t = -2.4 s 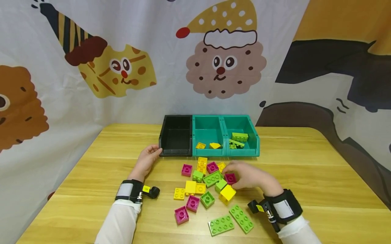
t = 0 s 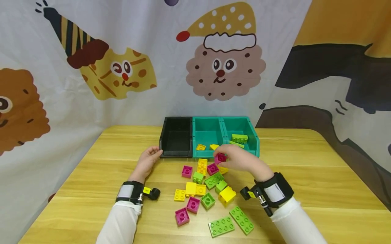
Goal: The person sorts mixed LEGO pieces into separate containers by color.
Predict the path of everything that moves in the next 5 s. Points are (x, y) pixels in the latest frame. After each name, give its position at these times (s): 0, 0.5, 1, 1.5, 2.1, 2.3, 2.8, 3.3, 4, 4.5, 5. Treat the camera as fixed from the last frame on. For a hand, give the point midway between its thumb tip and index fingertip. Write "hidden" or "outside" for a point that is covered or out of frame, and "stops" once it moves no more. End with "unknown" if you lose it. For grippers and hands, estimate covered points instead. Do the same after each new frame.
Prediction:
magenta square brick: (220, 158) (194, 148) (182, 146) (181, 149) stops
right hand: (217, 162) (191, 151) (182, 148) (182, 147) (180, 153) (178, 153) (194, 143) (207, 153) (219, 167) (223, 178) (218, 194)

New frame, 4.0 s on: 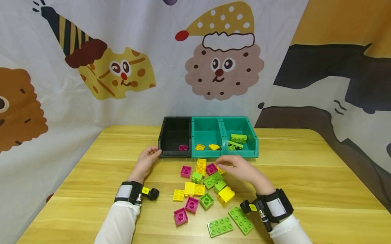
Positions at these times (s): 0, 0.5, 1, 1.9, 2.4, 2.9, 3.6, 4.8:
tall yellow brick: (226, 196) (226, 196) (223, 196) (225, 194) (228, 182) (219, 155) (204, 144) (204, 143)
right hand: (219, 165) (223, 176) (218, 192) (228, 192) (229, 181) (219, 153) (205, 143) (201, 144)

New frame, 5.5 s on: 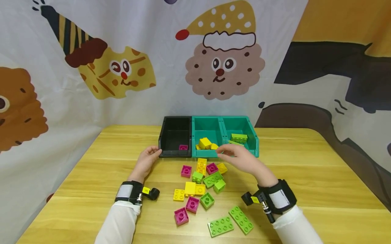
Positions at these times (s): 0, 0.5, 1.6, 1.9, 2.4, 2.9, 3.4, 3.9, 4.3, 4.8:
long green plate: (241, 220) (241, 220) (241, 220) (241, 220) (234, 219) (234, 218) (236, 206) (241, 192) (243, 171) (242, 142)
right hand: (219, 154) (227, 168) (230, 224) (230, 226) (233, 225) (236, 223) (239, 212) (240, 197) (239, 173) (241, 142)

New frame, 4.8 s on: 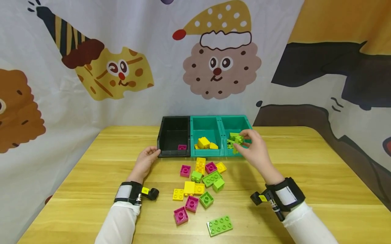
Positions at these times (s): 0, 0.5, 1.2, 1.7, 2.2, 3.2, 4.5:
right hand: (240, 141) (240, 137) (238, 140) (234, 141) (237, 134) (227, 166) (213, 231)

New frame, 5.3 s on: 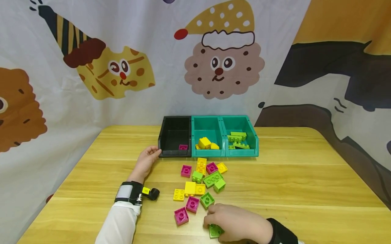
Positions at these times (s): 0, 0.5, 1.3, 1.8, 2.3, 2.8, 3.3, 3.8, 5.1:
long green plate: (216, 230) (217, 228) (232, 177) (236, 152) (238, 140) (237, 142) (235, 143) (235, 144) (239, 144)
right hand: (214, 238) (215, 234) (229, 180) (233, 153) (238, 140) (238, 141) (233, 143) (234, 142) (222, 168)

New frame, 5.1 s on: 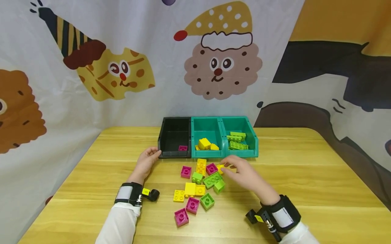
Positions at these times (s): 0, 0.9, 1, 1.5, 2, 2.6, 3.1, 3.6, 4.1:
small green brick: (219, 186) (219, 187) (219, 187) (221, 184) (220, 184) (227, 169) (239, 143) (245, 137) (241, 138)
right hand: (223, 168) (215, 192) (216, 191) (219, 187) (219, 186) (226, 170) (240, 144) (245, 135) (241, 138)

